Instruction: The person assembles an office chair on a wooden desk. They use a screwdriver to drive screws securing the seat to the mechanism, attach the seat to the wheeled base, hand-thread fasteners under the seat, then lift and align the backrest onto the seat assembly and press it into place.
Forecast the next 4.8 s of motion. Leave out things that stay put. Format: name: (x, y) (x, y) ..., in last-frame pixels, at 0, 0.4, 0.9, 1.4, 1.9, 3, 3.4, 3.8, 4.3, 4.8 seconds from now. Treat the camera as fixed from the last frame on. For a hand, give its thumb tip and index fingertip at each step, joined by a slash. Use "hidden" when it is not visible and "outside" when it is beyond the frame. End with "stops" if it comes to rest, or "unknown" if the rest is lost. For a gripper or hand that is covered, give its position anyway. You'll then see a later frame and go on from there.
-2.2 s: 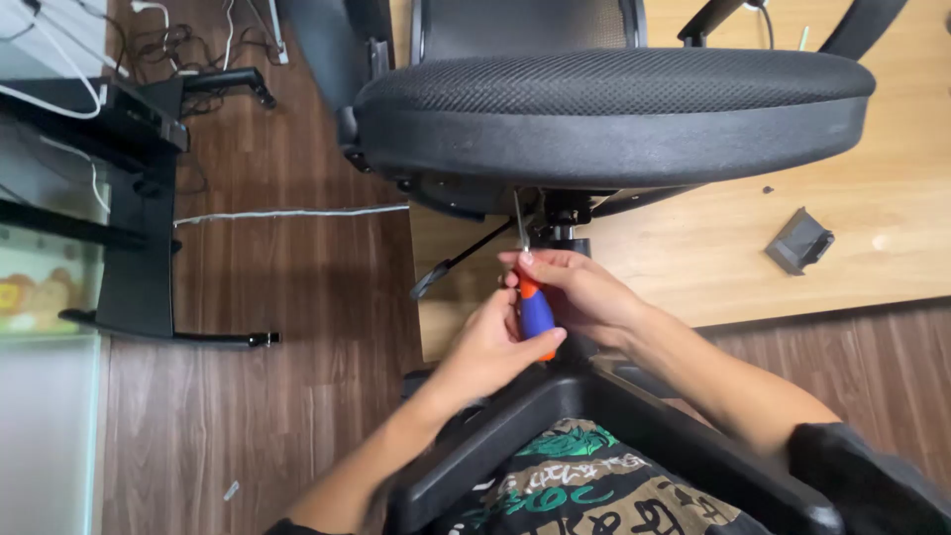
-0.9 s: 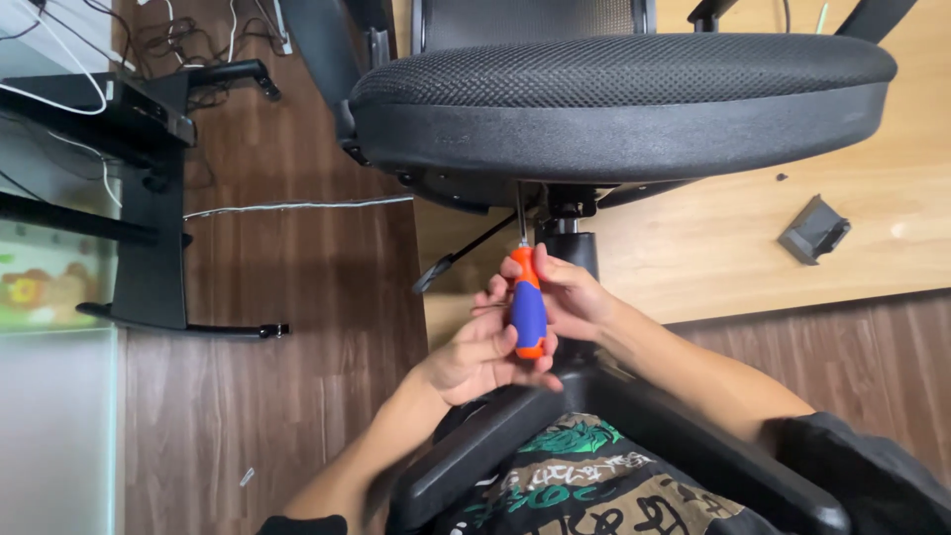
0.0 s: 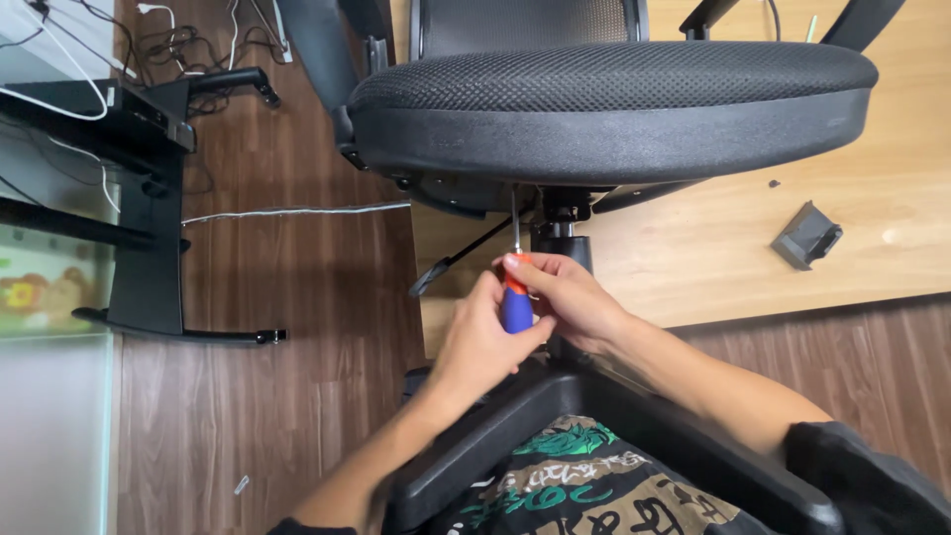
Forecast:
orange and blue screwdriver: (516, 290) (528, 292) (512, 299) (523, 291) (541, 304) (512, 301) (527, 307) (520, 309) (527, 309) (511, 315)
left hand: (552, 321)/(511, 307) (515, 335)/(548, 348) (538, 347)/(512, 340) (535, 344)/(539, 320) (526, 343)/(550, 341) (546, 336)/(524, 319) (511, 317)/(552, 317) (557, 337)/(536, 294) (533, 351)/(547, 333) (506, 331)/(543, 327)
right hand: (514, 261)/(496, 273) (544, 245)/(511, 269) (519, 265)/(494, 279) (536, 250)/(502, 253) (507, 256)/(525, 259) (504, 263)/(488, 279) (520, 248)/(515, 272) (513, 267)/(497, 272) (527, 262)/(508, 269) (518, 279)/(498, 283)

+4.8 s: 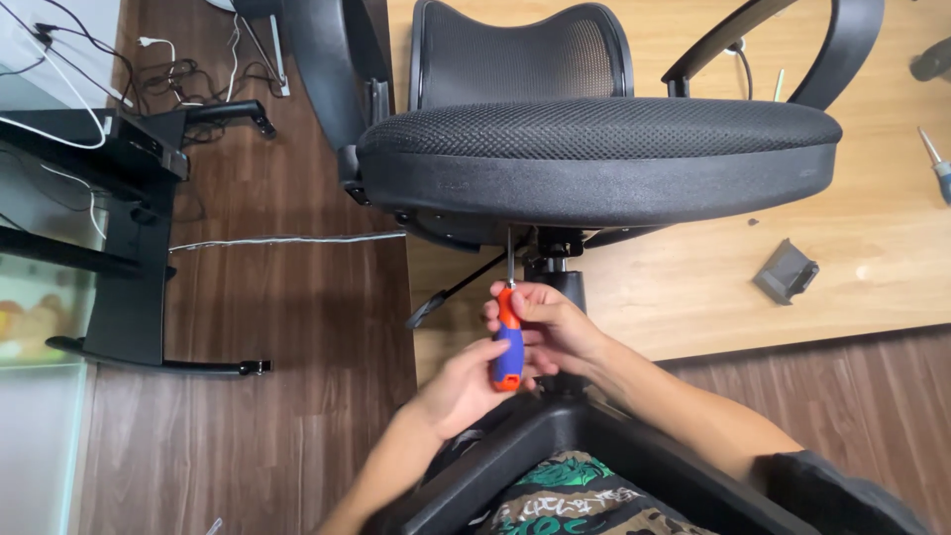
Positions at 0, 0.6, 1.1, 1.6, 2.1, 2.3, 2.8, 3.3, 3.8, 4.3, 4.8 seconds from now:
orange and blue screwdriver: (508, 327) (522, 328) (535, 329) (531, 331) (536, 326) (532, 325) (515, 319) (523, 321) (520, 317) (525, 319) (529, 317)
left hand: (505, 340)/(539, 339) (516, 322)/(481, 311) (454, 204)/(498, 107) (449, 206)/(494, 112) stops
right hand: (515, 294)/(496, 298) (513, 291)/(486, 315) (527, 291)/(547, 313) (508, 287)/(518, 314) (532, 279)/(526, 302) (520, 299)/(519, 306) (528, 287)/(512, 296) (533, 292)/(498, 296) (534, 288)/(496, 294) (536, 289)/(506, 306) (527, 300)/(517, 301)

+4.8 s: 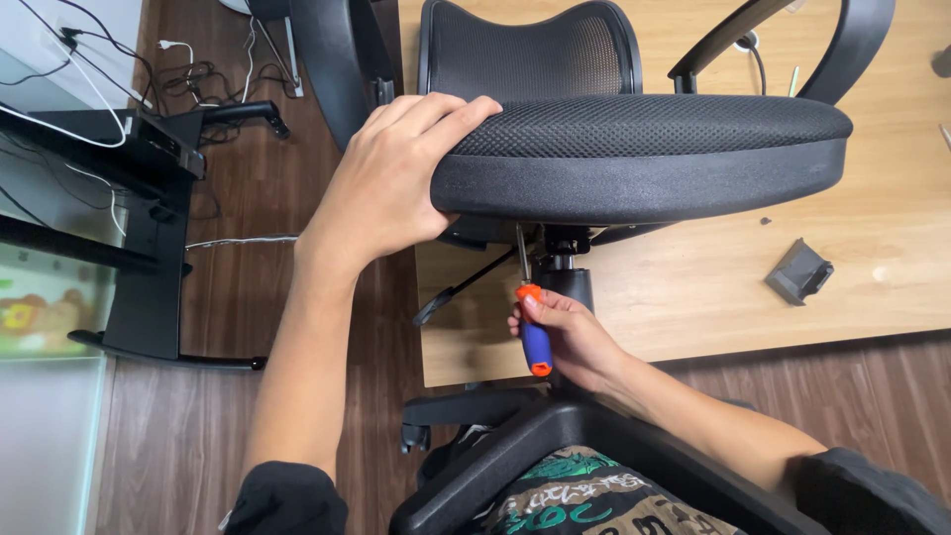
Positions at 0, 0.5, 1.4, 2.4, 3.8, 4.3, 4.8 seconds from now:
right hand: (530, 300)/(520, 302) (540, 290)/(511, 298) (539, 283)/(526, 298) (545, 283)/(501, 296) (536, 279)/(495, 293) (536, 291)/(510, 297) (538, 290)/(518, 293)

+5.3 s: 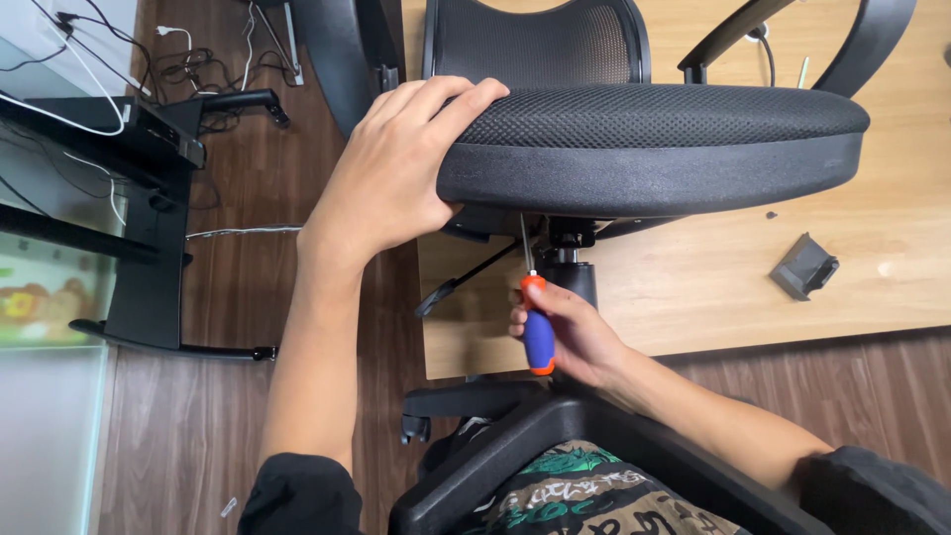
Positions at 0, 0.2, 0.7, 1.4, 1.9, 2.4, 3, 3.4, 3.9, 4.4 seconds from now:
orange and blue screwdriver: (536, 314) (529, 310) (529, 309) (541, 310) (535, 301) (526, 337) (519, 341) (526, 328) (518, 325) (510, 314)
left hand: (445, 186)/(495, 87) (441, 184)/(497, 91) (449, 191)/(499, 87) (441, 188)/(500, 87) (423, 197)/(390, 173) (524, 361)/(548, 356) (545, 368)/(523, 355) (531, 371)/(563, 383) (519, 350)/(537, 359) (523, 348)/(535, 360)
right hand: (535, 287)/(521, 288) (539, 284)/(520, 292) (541, 269)/(509, 285) (514, 277)/(542, 297) (495, 272)/(532, 283) (503, 263)/(532, 291) (489, 294)/(528, 312) (513, 281)/(537, 300) (484, 276)/(521, 295) (496, 278)/(508, 303)

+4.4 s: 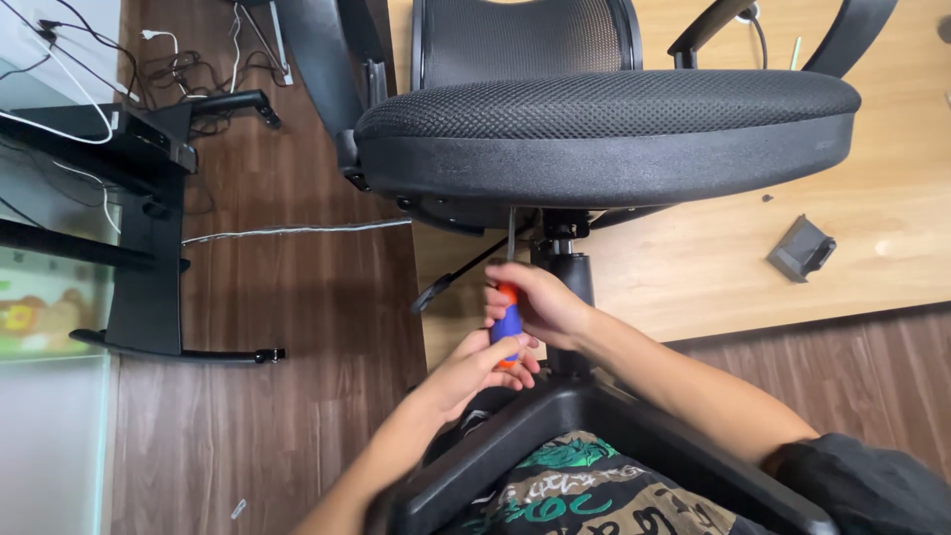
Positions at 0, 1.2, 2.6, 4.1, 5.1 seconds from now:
orange and blue screwdriver: (507, 308) (696, 247) (718, 285) stops
black office chair: (572, 186) (572, 186) (615, 188) (608, 196) (576, 186)
left hand: (522, 338)/(536, 349) (693, 290)/(696, 281) (687, 190)/(787, 52) (468, 231)/(425, 192) (462, 261)/(454, 248)
right hand: (492, 269)/(506, 294) (686, 235)/(705, 220) (731, 155)/(730, 133) (766, 157)/(734, 112) (448, 239)/(412, 199)

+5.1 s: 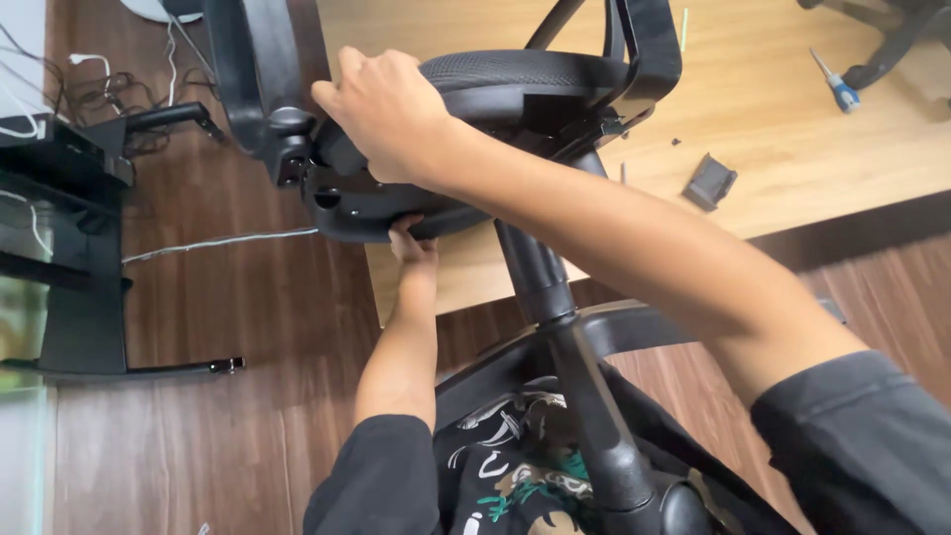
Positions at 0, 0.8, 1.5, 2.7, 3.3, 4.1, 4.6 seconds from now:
black office chair: (513, 141) (516, 149) (528, 137) (550, 131) (530, 138) (517, 150) (530, 145)
small black screw: (626, 135) (626, 135) (626, 135) (626, 135) (626, 135) (663, 101) (601, 89)
left hand: (416, 218)/(408, 209) (458, 213)/(456, 226) (443, 64)/outside (557, 56)/outside (532, 49)/outside (535, 46)/outside (551, 27)/outside
right hand: (390, 141)/(355, 103) (375, 159)/(367, 132) (360, 149)/(352, 129) (641, 150)/(621, 142) (633, 165)/(633, 145) (662, 99)/(659, 97) (584, 100)/(584, 88)

